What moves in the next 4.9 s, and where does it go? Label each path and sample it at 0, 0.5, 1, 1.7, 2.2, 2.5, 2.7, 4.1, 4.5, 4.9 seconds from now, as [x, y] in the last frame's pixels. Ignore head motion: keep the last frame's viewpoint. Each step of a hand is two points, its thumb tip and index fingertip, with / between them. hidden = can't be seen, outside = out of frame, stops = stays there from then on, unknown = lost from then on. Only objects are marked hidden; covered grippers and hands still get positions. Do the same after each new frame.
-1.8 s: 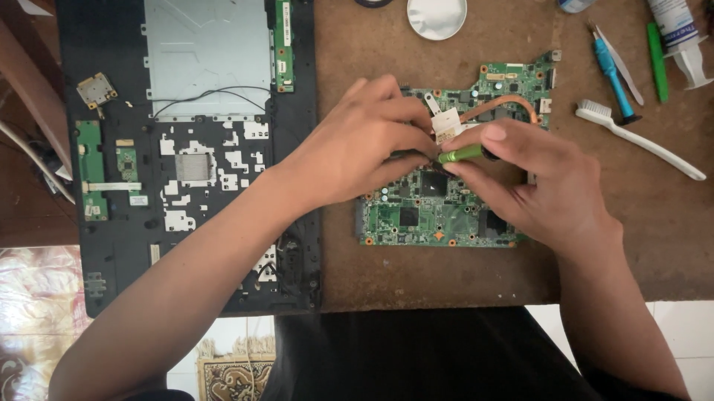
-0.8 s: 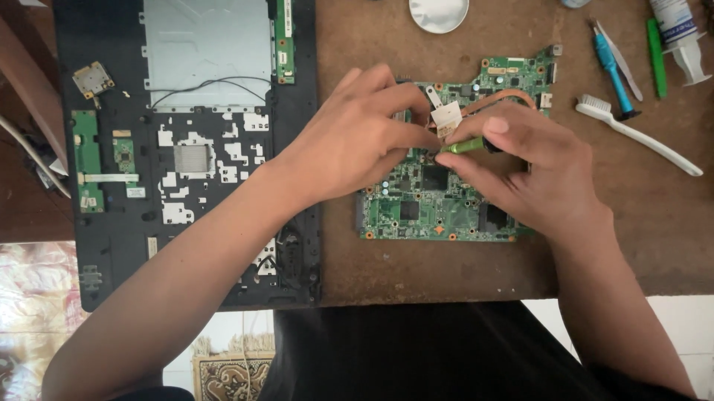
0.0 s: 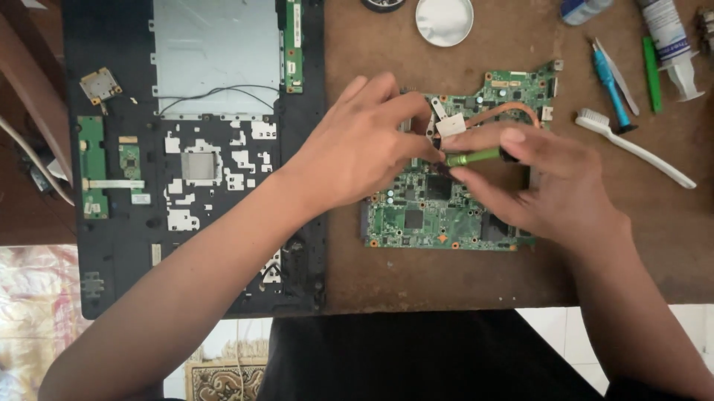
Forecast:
left hand: [418, 149]/[435, 154] [420, 145]/[433, 152] [408, 142]/[431, 144] [410, 141]/[439, 151] [406, 144]/[441, 151] [408, 152]/[439, 152] [405, 146]/[424, 152] [429, 148]/[435, 108] [428, 166]/[438, 100] [428, 166]/[438, 100]
right hand: [457, 179]/[494, 136] [458, 177]/[505, 144] [450, 173]/[496, 134] [450, 176]/[497, 140] [457, 179]/[514, 131] [449, 176]/[508, 138] [461, 181]/[505, 142] [464, 182]/[521, 150] [471, 180]/[526, 140] [463, 182]/[519, 139]

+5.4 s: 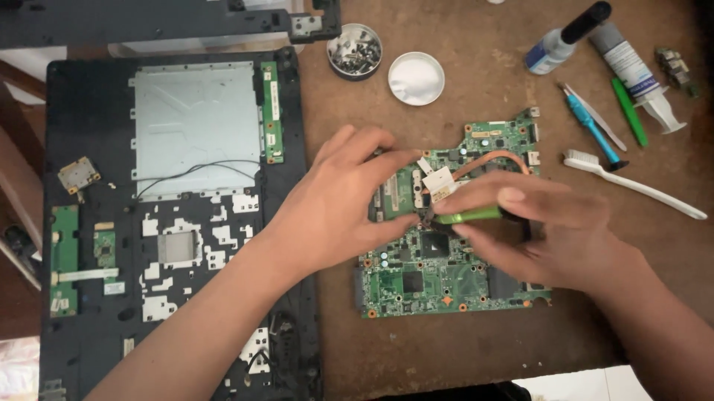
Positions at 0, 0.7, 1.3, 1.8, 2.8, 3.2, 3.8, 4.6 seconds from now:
green precision screwdriver with black cap: [476, 214] [469, 209] [454, 219] [456, 220] [459, 226] [461, 225] [460, 222] [508, 196]
right hand: [453, 239]/[508, 181] [446, 233]/[487, 176] [441, 239]/[470, 206] [437, 234]/[464, 211] [443, 246]/[472, 205] [449, 240]/[483, 211] [449, 239]/[476, 201] [471, 206]/[454, 204]

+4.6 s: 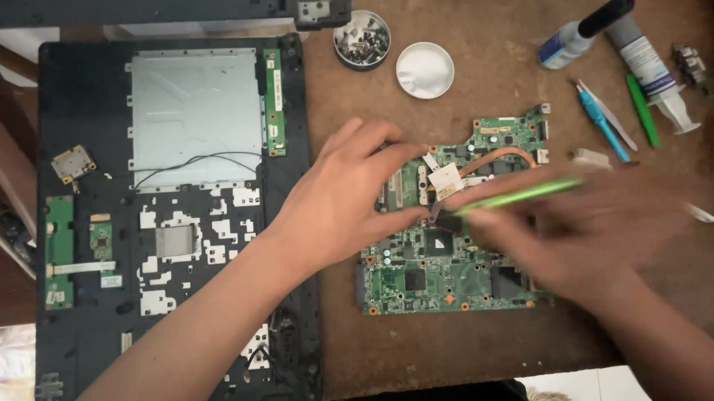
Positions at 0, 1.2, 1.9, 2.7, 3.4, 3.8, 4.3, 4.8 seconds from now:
green precision screwdriver with black cap: [519, 195] [551, 124] [560, 150] [556, 153] [525, 162] [547, 157] [624, 123] [612, 142]
left hand: [423, 217]/[421, 149] [456, 217]/[469, 178] [472, 227]/[473, 175] [472, 234]/[477, 171] [457, 219]/[459, 178] [458, 233]/[463, 181] [458, 242]/[465, 183] [476, 236]/[473, 174]
right hand: [481, 204]/[463, 202] [532, 174]/[515, 131] [543, 180]/[511, 150] [523, 183]/[498, 159] [517, 188]/[489, 168] [537, 191]/[502, 168] [608, 146]/[599, 126] [597, 154]/[597, 127]

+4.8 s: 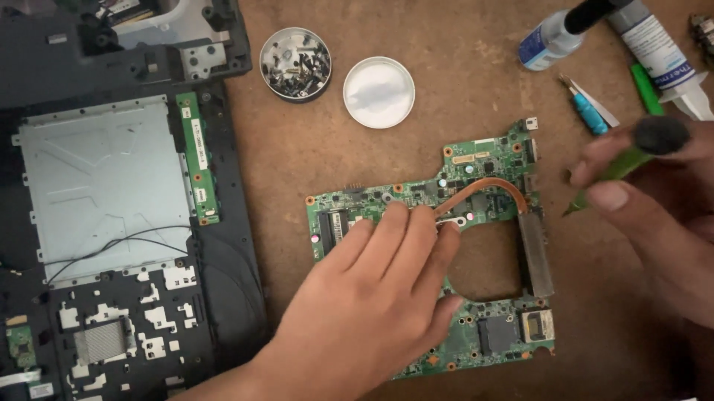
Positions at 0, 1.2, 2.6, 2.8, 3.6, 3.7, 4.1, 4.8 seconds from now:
green precision screwdriver with black cap: [619, 169] [553, 228] [525, 230] [522, 229] [525, 230] [533, 229] [527, 243] [522, 240]
left hand: [455, 298]/[445, 227] [441, 298]/[449, 223] [440, 312]/[450, 229] [439, 313]/[451, 226] [438, 314]/[450, 232] [438, 310]/[450, 229] [434, 306]/[445, 230] [426, 302]/[448, 228]
right hand: [599, 186]/[599, 149] [510, 230]/[506, 204] [501, 237]/[491, 214] [525, 239]/[497, 219] [497, 245]/[523, 226] [500, 245]/[486, 215] [488, 240]/[538, 261] [488, 245]/[544, 257]

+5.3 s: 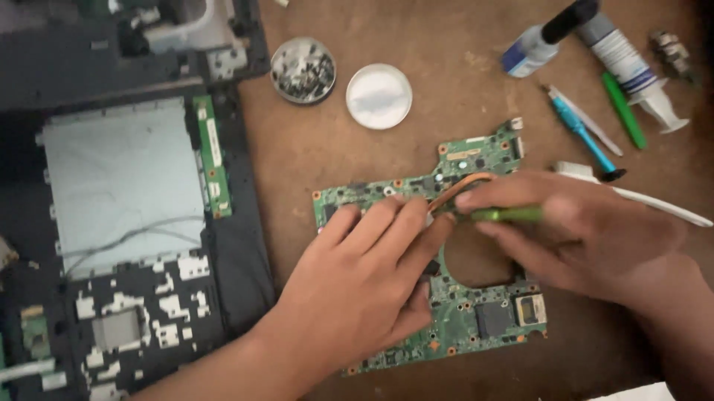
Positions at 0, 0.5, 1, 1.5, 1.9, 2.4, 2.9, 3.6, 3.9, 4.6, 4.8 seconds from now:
green precision screwdriver with black cap: [515, 214] [518, 220] [520, 211] [507, 218] [508, 213] [507, 227] [478, 211] [483, 207] [484, 206] [504, 201] [510, 200]
right hand: [484, 235]/[550, 201] [510, 219]/[482, 209] [482, 226]/[508, 196] [474, 226]/[469, 202] [490, 233]/[478, 208] [483, 235]/[477, 209] [552, 226]/[529, 225] [540, 191]/[540, 216] [552, 188]/[536, 204] [553, 191]/[545, 218] [527, 194]/[549, 226]

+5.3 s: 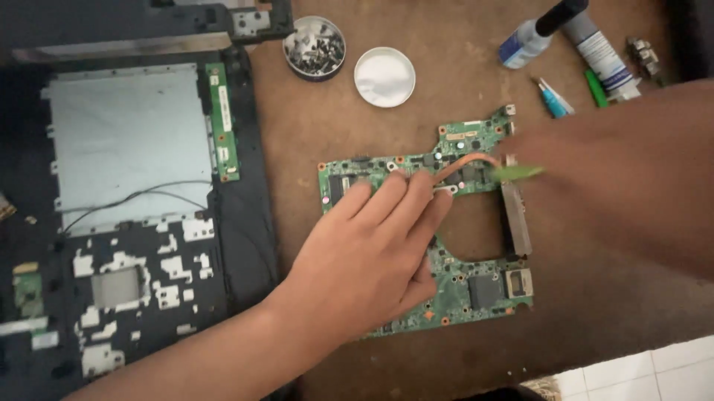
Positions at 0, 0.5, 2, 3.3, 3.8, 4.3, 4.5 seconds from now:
green precision screwdriver with black cap: [518, 173] [636, 168] [458, 132] [422, 128] [422, 148] [412, 140] [437, 153]
left hand: [419, 253]/[439, 190] [433, 272]/[429, 199] [429, 299]/[395, 187] [424, 298]/[398, 187] [419, 289]/[394, 187] stops
right hand: [529, 182]/[513, 164] [612, 167]/[604, 165] [444, 127]/[464, 102] [416, 167]/[418, 68] [412, 166]/[396, 130] [394, 165]/[399, 113] [421, 171]/[397, 154]

